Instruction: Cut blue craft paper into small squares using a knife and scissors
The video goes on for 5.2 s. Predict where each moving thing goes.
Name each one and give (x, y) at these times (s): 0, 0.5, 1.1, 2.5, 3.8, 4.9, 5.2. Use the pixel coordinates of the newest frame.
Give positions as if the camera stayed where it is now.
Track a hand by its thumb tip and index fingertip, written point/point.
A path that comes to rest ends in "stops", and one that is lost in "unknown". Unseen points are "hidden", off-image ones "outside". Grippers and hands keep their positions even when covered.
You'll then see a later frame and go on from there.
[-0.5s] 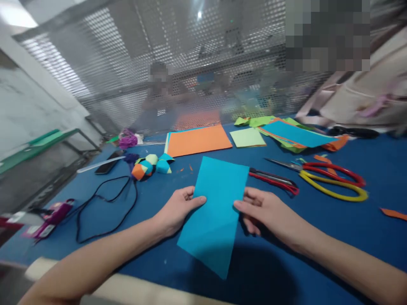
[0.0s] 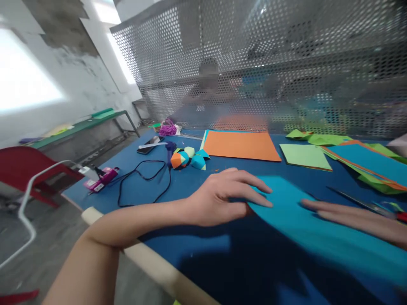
blue paper sheet: (299, 219) (259, 238) (264, 233) (261, 253) (245, 242) stops
left hand: (262, 210)/(271, 219) (232, 229)/(246, 236) (246, 201)/(253, 207) (258, 223)/(253, 218) (235, 214)/(245, 213) (229, 212)/(244, 214) (232, 213)/(246, 215)

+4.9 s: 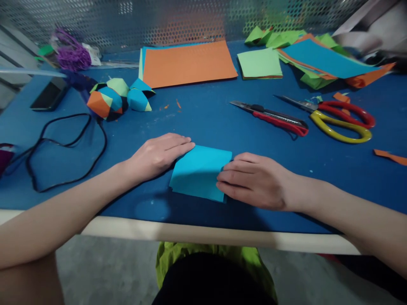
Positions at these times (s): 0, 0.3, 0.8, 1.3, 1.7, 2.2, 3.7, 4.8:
blue paper sheet: (200, 172) (200, 171) (202, 159) (209, 150) (195, 176) (194, 170) (201, 157) (217, 132)
left hand: (181, 152)/(196, 148) (184, 151)/(198, 148) (184, 138)/(184, 136) (193, 141)/(187, 138) (194, 147)/(190, 145) (185, 136)/(192, 137) (191, 155)/(193, 143) (202, 151)/(195, 164)

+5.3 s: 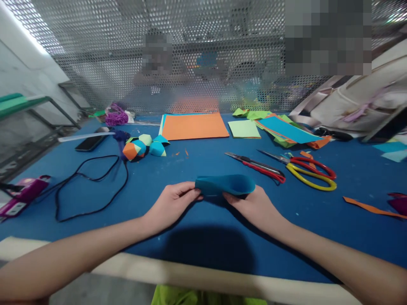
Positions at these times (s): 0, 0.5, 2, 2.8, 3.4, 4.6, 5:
blue paper sheet: (223, 186) (217, 181) (201, 181) (202, 173) (205, 164) (204, 167) (199, 178)
left hand: (203, 191)/(204, 198) (199, 188)/(201, 198) (184, 198)/(195, 188) (181, 192)/(197, 178) (201, 187)/(200, 190) (193, 179)/(191, 173) (184, 184)/(181, 187)
right hand: (224, 191)/(225, 193) (225, 196)/(227, 170) (213, 196)/(216, 201) (209, 178)/(207, 193) (206, 178)/(214, 186) (211, 180)/(213, 186) (215, 184)/(216, 189)

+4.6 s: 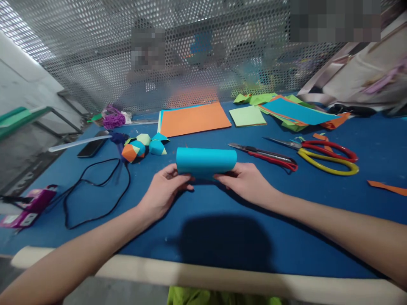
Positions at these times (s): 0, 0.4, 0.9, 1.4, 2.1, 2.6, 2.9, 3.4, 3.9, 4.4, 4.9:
blue paper sheet: (205, 163) (202, 174) (205, 158) (200, 167) (203, 164) (204, 162) (201, 161) (193, 159) (195, 162) (190, 166) (194, 166)
left hand: (195, 177)/(193, 171) (187, 182)/(184, 185) (191, 171)/(187, 173) (211, 188)/(209, 199) (203, 180)/(201, 190) (193, 177)/(182, 183) (186, 172)/(178, 180) (185, 171)/(177, 174) unknown
right hand: (215, 177)/(218, 182) (220, 179)/(221, 184) (211, 179)/(220, 183) (204, 188)/(220, 189) (203, 186)/(213, 189) (203, 185)/(211, 190) (202, 184)/(209, 189) (190, 185)/(183, 168) (168, 190)/(171, 165) (182, 171)/(189, 151) (168, 199)/(173, 167)

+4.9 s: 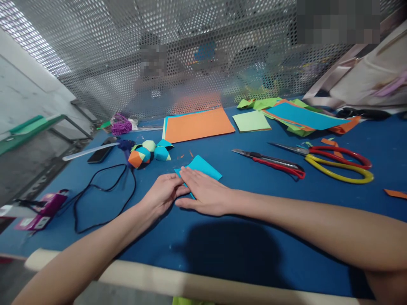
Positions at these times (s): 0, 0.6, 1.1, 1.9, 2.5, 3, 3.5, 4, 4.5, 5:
blue paper sheet: (198, 173) (195, 175) (197, 173) (197, 179) (196, 181) (195, 181) (199, 176) (197, 175) (196, 180) (201, 177)
left hand: (190, 180)/(187, 181) (186, 179)/(179, 183) (189, 180)/(181, 182) (175, 172)/(173, 167) (185, 184)/(189, 187) (195, 195)/(189, 187) (192, 196)/(193, 183) (192, 195)/(193, 187) (193, 198)/(187, 187) (189, 190)/(189, 178)
right hand: (172, 205)/(177, 173) (186, 192)/(195, 164) (182, 196)/(185, 165) (188, 191)/(193, 163) (194, 174)/(192, 161) (198, 180)/(193, 165) (184, 201)/(188, 172) (180, 198)/(184, 168) (191, 187)/(192, 163) (216, 161)/(211, 155)

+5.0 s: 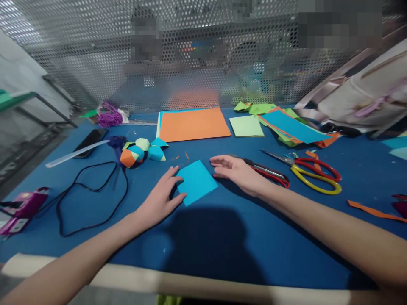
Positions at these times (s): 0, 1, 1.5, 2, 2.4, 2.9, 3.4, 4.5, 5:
blue paper sheet: (196, 181) (208, 171) (197, 167) (197, 183) (201, 181) (207, 179) (206, 181) stops
red and black utility knife: (267, 173) (267, 173) (267, 173) (258, 168) (260, 174) (257, 192) (257, 192) (255, 197) (253, 193)
left hand: (184, 194)/(184, 182) (196, 174)/(199, 175) (190, 171)/(190, 163) (191, 173)/(197, 161) (196, 186)/(198, 164) (200, 210)/(212, 176) (199, 206)/(214, 178) (199, 207)/(214, 183) (199, 200)/(212, 176)
right hand: (213, 167)/(207, 159) (212, 174)/(210, 168) (217, 177)/(215, 174) (264, 175)/(259, 164) (270, 179)/(261, 171) (272, 195)/(260, 188) (273, 193)/(259, 187) (278, 206)/(255, 198) (265, 194)/(251, 191)

